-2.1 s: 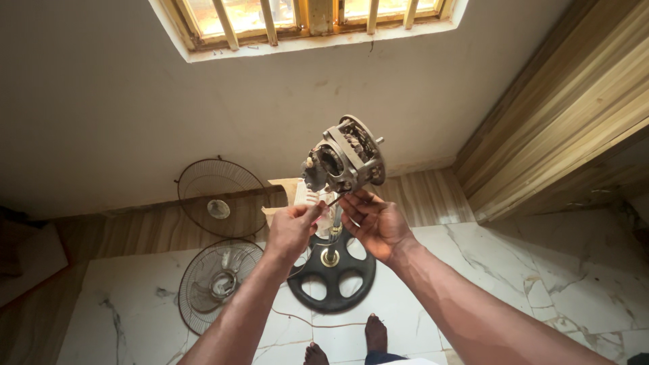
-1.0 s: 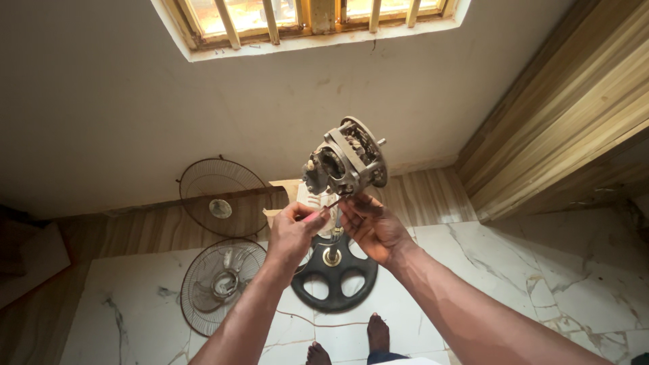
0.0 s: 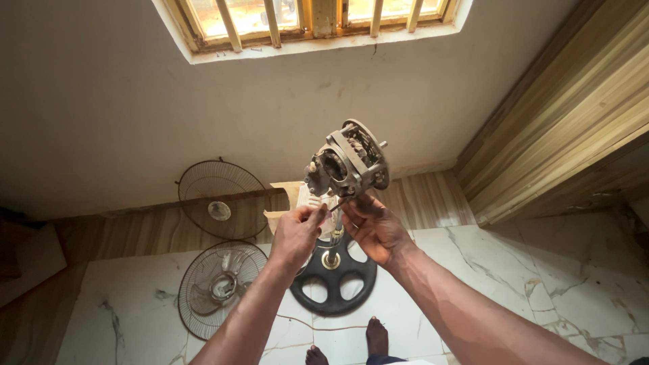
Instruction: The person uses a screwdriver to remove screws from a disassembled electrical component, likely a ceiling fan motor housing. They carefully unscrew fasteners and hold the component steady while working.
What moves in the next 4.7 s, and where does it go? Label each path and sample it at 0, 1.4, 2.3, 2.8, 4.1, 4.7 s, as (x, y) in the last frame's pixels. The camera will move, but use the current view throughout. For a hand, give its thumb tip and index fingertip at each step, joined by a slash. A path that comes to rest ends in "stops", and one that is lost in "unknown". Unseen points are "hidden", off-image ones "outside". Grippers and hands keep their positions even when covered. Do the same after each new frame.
red-handled screwdriver: (327, 212) (327, 211) (324, 214) (327, 218) (318, 235) (276, 239)
small metal screw: hidden hidden hidden hidden (333, 221) (311, 217)
left hand: (326, 206)/(327, 220) (325, 204)/(328, 222) (323, 197)/(326, 216) (333, 220)/(327, 228) (315, 235)/(317, 250) (265, 220)/(286, 215)
right hand: (357, 204)/(357, 194) (356, 203)/(357, 193) (356, 203)/(357, 194) (351, 202)/(350, 200) (339, 220)/(335, 221) (326, 222)/(322, 221)

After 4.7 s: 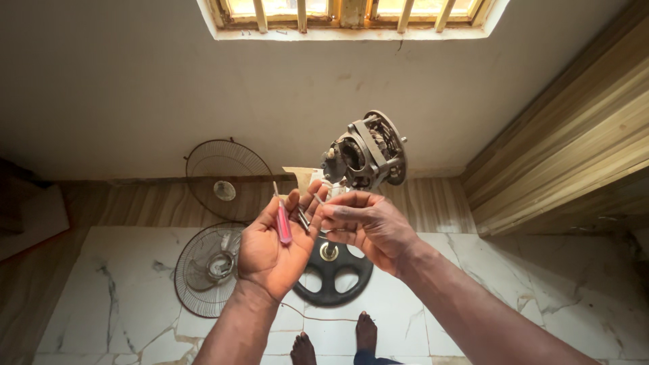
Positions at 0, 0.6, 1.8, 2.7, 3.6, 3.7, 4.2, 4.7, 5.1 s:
red-handled screwdriver: (282, 218) (271, 206) (287, 198) (333, 207) (313, 188) (308, 171) (299, 167) (291, 168) (287, 165)
metal motor end cover: (348, 158) (348, 158) (348, 158) (348, 154) (350, 153) (348, 152) (341, 151) (335, 154) (332, 157)
small metal screw: (319, 200) (306, 210) (350, 183) hidden hidden hidden hidden hidden hidden
bunch of metal screws: (303, 219) (293, 228) (306, 219) hidden hidden hidden hidden hidden hidden
left hand: (274, 198)/(295, 195) (262, 190)/(300, 166) (280, 182)/(315, 158) (331, 185)/(344, 181) (325, 159)/(335, 170) (336, 159)/(336, 164) (327, 161)/(328, 164) (320, 161)/(317, 173) (314, 161)/(312, 173)
right hand: (334, 207)/(330, 206) (321, 218)/(319, 213) (359, 179)/(357, 179) (387, 176)/(352, 116) (376, 177)/(350, 123) (376, 179)/(348, 119) (377, 178)/(350, 120) (381, 177)/(349, 124) (384, 177)/(351, 124)

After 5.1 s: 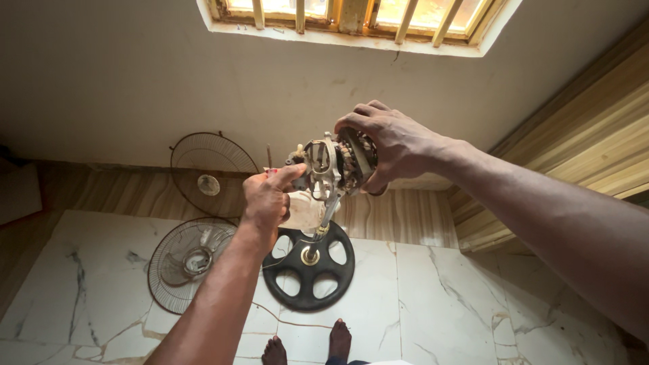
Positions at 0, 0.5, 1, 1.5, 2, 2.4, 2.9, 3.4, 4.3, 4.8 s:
red-handled screwdriver: (271, 169) (276, 166) (279, 160) (277, 157) (271, 146) (275, 131) (280, 129) (280, 136) (286, 112) (296, 106)
metal motor end cover: (317, 166) (314, 168) (314, 167) (313, 168) (307, 168) (301, 160) (303, 148) (305, 149) (308, 149) (310, 146)
left hand: (299, 167)/(296, 179) (296, 163)/(295, 178) (295, 159)/(297, 174) (291, 156)/(295, 173) (280, 144)/(293, 153) (284, 133)/(295, 143) (296, 118)/(293, 136) (298, 122)/(297, 140) (311, 117)/(314, 122) (318, 118)/(319, 121)
right hand: (368, 191)/(340, 134) (368, 192)/(341, 136) (369, 192)/(344, 135) (368, 194)/(344, 137) (372, 195)/(343, 138) (373, 195)/(342, 138) (367, 189)/(343, 134) (360, 186)/(354, 126) (362, 195)/(351, 132) (360, 192)/(353, 128)

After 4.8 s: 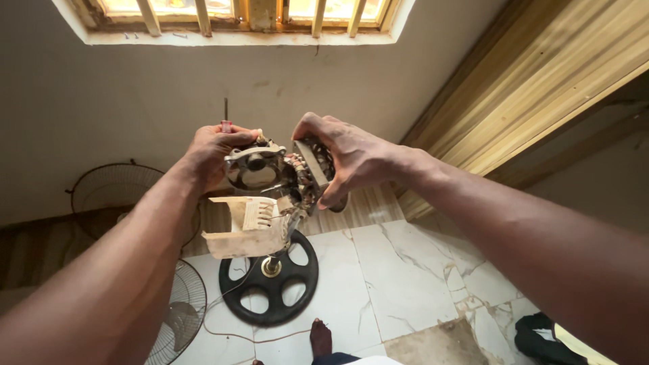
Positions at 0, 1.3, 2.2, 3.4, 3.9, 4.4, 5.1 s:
red-handled screwdriver: (226, 125) (217, 135) (215, 130) (180, 152) (179, 231) (205, 278) (226, 264)
fan motor body with coils: (311, 172) (311, 174) (313, 171) (313, 174) (311, 180) (299, 182) (276, 182)
metal motor end cover: (255, 167) (246, 173) (254, 158) (262, 180) (262, 180) (262, 180) (260, 172)
left hand: (254, 133)/(256, 136) (246, 140)/(235, 156) (248, 141)/(241, 143) (215, 154)/(207, 155) (206, 216)/(211, 227) (231, 263)/(236, 272) (254, 253)/(255, 265)
right hand: (322, 206)/(298, 140) (324, 202)/(301, 142) (323, 196)/(308, 135) (316, 206)/(304, 138) (337, 140)/(325, 115) (330, 214)/(305, 162) (319, 190)/(310, 183)

